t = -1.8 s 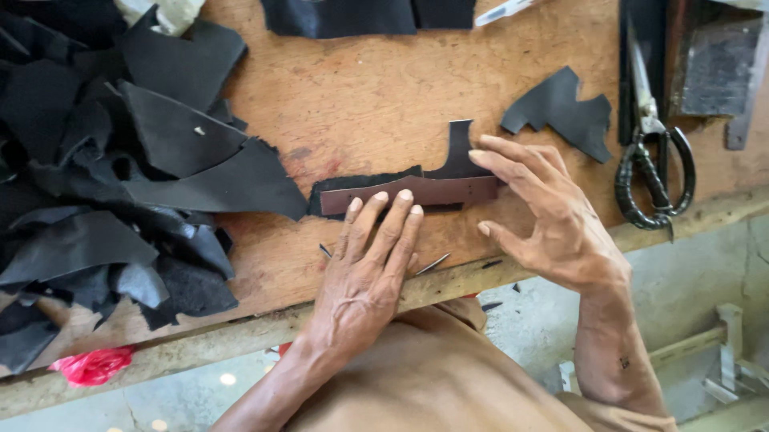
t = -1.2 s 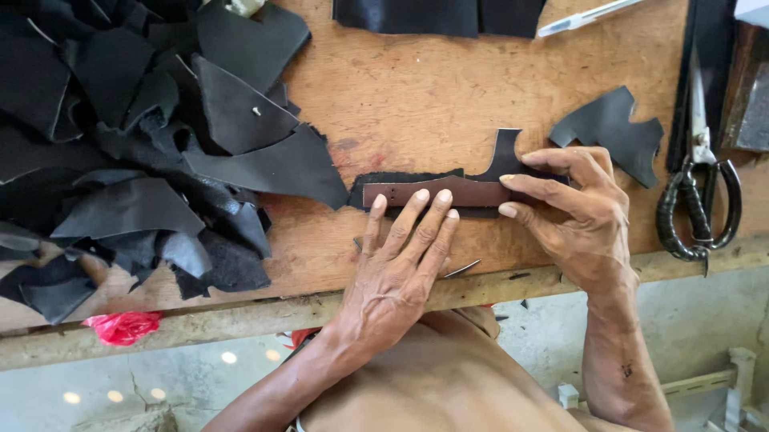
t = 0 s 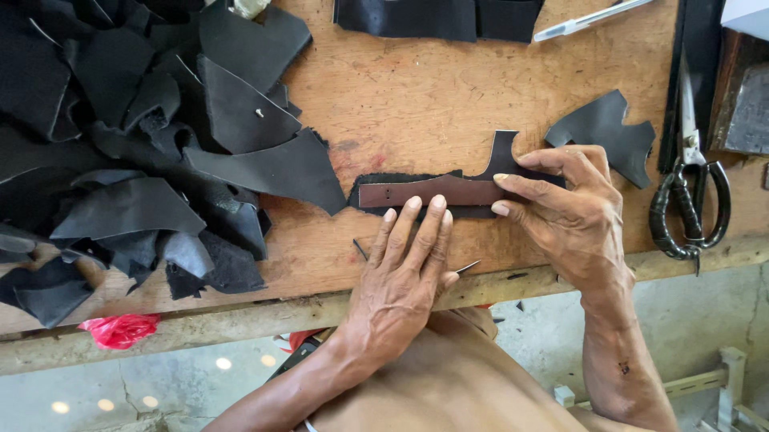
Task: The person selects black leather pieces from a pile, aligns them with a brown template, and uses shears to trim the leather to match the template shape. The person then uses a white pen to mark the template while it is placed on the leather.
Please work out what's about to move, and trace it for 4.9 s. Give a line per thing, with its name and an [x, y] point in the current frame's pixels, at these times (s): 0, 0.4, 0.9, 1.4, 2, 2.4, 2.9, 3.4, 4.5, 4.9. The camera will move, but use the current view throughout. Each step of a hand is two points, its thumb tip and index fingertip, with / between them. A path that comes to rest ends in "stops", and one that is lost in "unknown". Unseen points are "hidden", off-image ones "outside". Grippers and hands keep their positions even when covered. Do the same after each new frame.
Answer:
brown template strip: [434, 193] [436, 195] [434, 195] [433, 194] [432, 195] [435, 194] [434, 196] [435, 195] [450, 197] [450, 201]
long black leather piece with tab: [463, 179] [465, 178] [463, 179] [460, 177] [460, 178] [463, 178] [461, 179] [462, 179] [479, 187] [480, 190]
right hand: [496, 208]/[501, 173] [498, 211]/[502, 176] [507, 216]/[511, 177] [504, 211]/[507, 175] [502, 213]/[507, 177] [503, 218]/[509, 179] [500, 221]/[509, 181] [502, 214]/[508, 177] [550, 221]/[584, 153] [536, 220]/[551, 171]

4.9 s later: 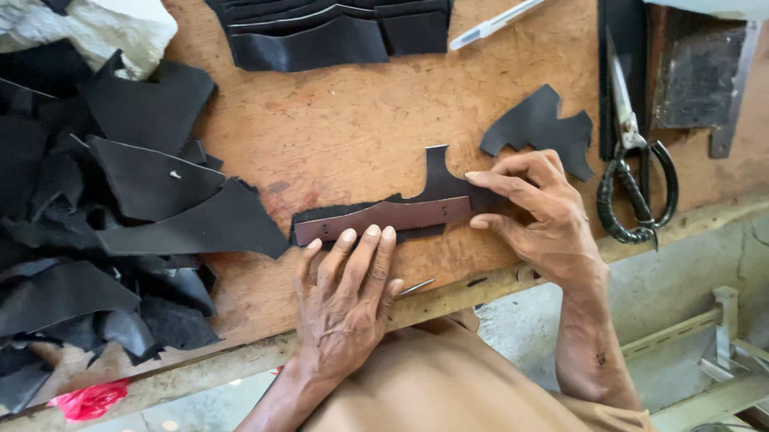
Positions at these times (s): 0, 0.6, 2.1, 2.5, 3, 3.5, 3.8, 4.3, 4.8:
brown template strip: [383, 218] [383, 216] [395, 229] [380, 224] [379, 222] [373, 220] [373, 223] [391, 217] [388, 215]
long black leather piece with tab: [412, 200] [412, 199] [403, 252] [402, 210] [403, 206] [396, 205] [398, 205] [418, 200] [417, 198]
left hand: [397, 279]/[387, 234] [400, 274]/[391, 231] [396, 323]/[397, 300] [391, 295]/[377, 250] [403, 295]/[383, 244] [402, 293]/[381, 245] [400, 290]/[381, 244] stops
right hand: [472, 223]/[474, 172] [477, 215]/[477, 172] [464, 246]/[458, 224] [449, 234]/[436, 214] [451, 226]/[429, 209] [446, 228]/[422, 209] [448, 226]/[428, 202] [479, 201]/[474, 171] [471, 198]/[471, 174]

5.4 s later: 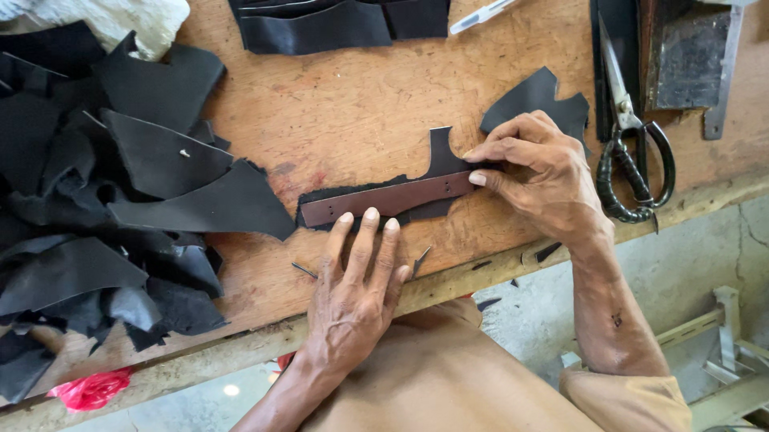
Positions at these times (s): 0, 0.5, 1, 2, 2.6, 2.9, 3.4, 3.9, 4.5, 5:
brown template strip: [390, 198] [374, 202] [378, 203] [385, 202] [459, 174] [441, 223] [422, 221] [420, 220] [422, 212] [424, 210]
long black leather piece with tab: [418, 180] [380, 186] [385, 188] [383, 218] [434, 157] [436, 210] [405, 201] [401, 198] stops
left hand: [401, 268]/[390, 225] [397, 267]/[386, 226] [374, 270]/[386, 227] [407, 272]/[391, 240] [428, 212]/[427, 198] [423, 218]/[424, 203] [376, 254]/[365, 193] [383, 254]/[366, 200] [384, 258]/[355, 190] [373, 257]/[320, 188]
right hand: [470, 178]/[470, 153] [399, 205]/[387, 174] [410, 195]/[396, 169] [424, 205]/[409, 181] [440, 222]/[438, 188] [470, 277]/[482, 260] [455, 241]/[449, 198] [448, 233]/[442, 194] [445, 223]/[450, 190] [444, 229]/[459, 192]

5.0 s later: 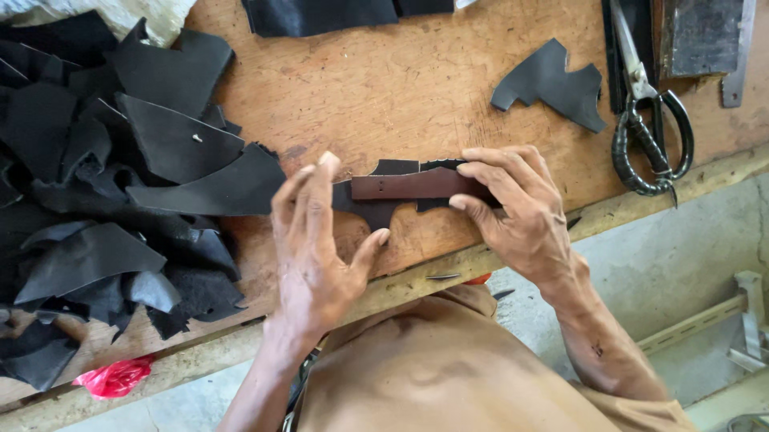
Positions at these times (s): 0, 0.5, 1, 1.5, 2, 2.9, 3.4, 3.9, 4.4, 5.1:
brown template strip: [429, 184] [430, 191] [425, 191] [426, 187] [426, 188] [424, 182] [447, 178] [443, 184] [447, 180] [460, 186]
long black leather piece with tab: [406, 169] [410, 176] [407, 177] [407, 173] [408, 174] [404, 170] [418, 168] [419, 169] [424, 165] [434, 171]
left hand: [379, 232]/[325, 159] [378, 239]/[346, 166] [386, 242]/[371, 202] [385, 243]/[375, 203] [376, 274]/[401, 217] [406, 261]/[424, 192] [404, 262]/[428, 191] [382, 252]/[418, 193] [383, 234]/[418, 184] [418, 227]/[451, 187]
right hand: [449, 203]/[464, 165] [447, 209]/[452, 168] [446, 206]/[450, 163] [445, 204]/[447, 161] [447, 203]/[448, 158] [447, 210]/[441, 153] [531, 172]/[539, 133] [521, 188]/[535, 139] [519, 180]/[545, 135] [532, 189]/[555, 140]

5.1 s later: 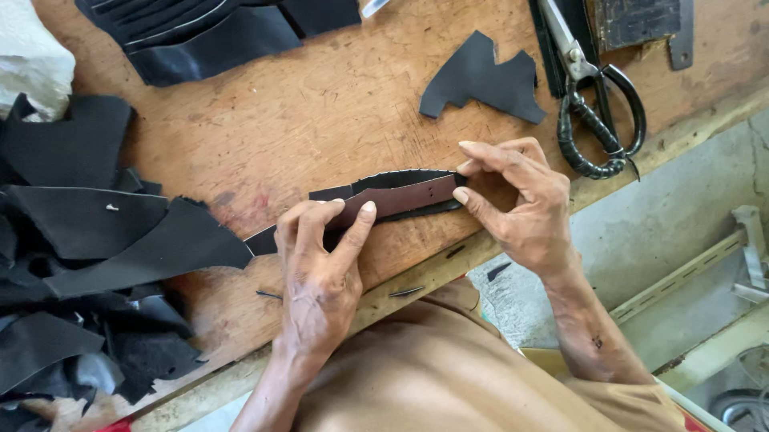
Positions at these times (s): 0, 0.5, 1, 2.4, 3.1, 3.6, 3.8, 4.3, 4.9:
brown template strip: [380, 203] [381, 202] [376, 202] [354, 212] [352, 214] [353, 216] [351, 217] [347, 217] [344, 217]
long black leather piece with tab: [350, 192] [349, 191] [345, 191] [324, 202] stops
left hand: [348, 250]/[369, 207] [350, 244]/[372, 207] [350, 237]/[379, 208] [271, 254]/[260, 226] [274, 257]/[262, 232] [273, 257]/[257, 228] [272, 258]/[261, 229] [255, 265]/[261, 227] [259, 275]/[265, 241]
right hand: [457, 192]/[466, 141] [466, 184]/[463, 142] [474, 177]/[471, 142] [408, 243]/[365, 212] [411, 242]/[368, 213] [416, 242]/[361, 216] [410, 238]/[357, 216] [406, 240]/[352, 214] [401, 239]/[339, 222]

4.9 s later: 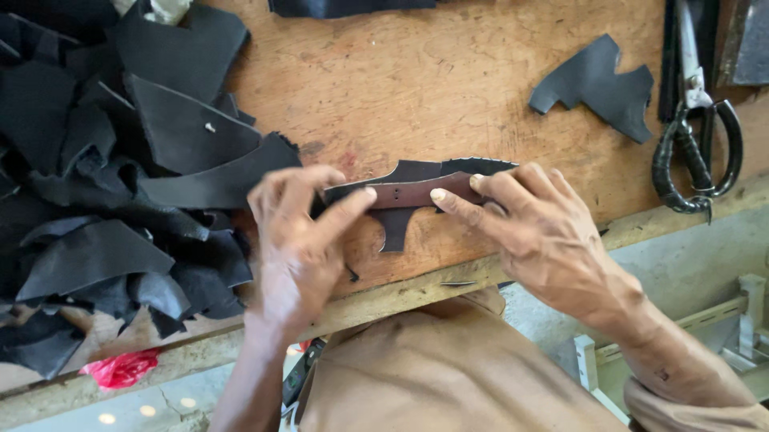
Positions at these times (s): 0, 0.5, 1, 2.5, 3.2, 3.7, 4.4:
brown template strip: [447, 190] [444, 186] [449, 192] [445, 193] [447, 191] [465, 184] [459, 187]
left hand: [346, 228]/[367, 196] [383, 260]/[395, 205] [404, 232]/[422, 199] [349, 230]/[336, 194] [408, 262]/[445, 197] [443, 249]/[462, 190] [491, 260]/[500, 197]
right hand: [493, 224]/[439, 193] [491, 220]/[434, 187] [473, 214]/[445, 194] [473, 224]/[444, 193] [495, 201]/[471, 170] [560, 202]/[577, 149] [566, 220]/[551, 191]

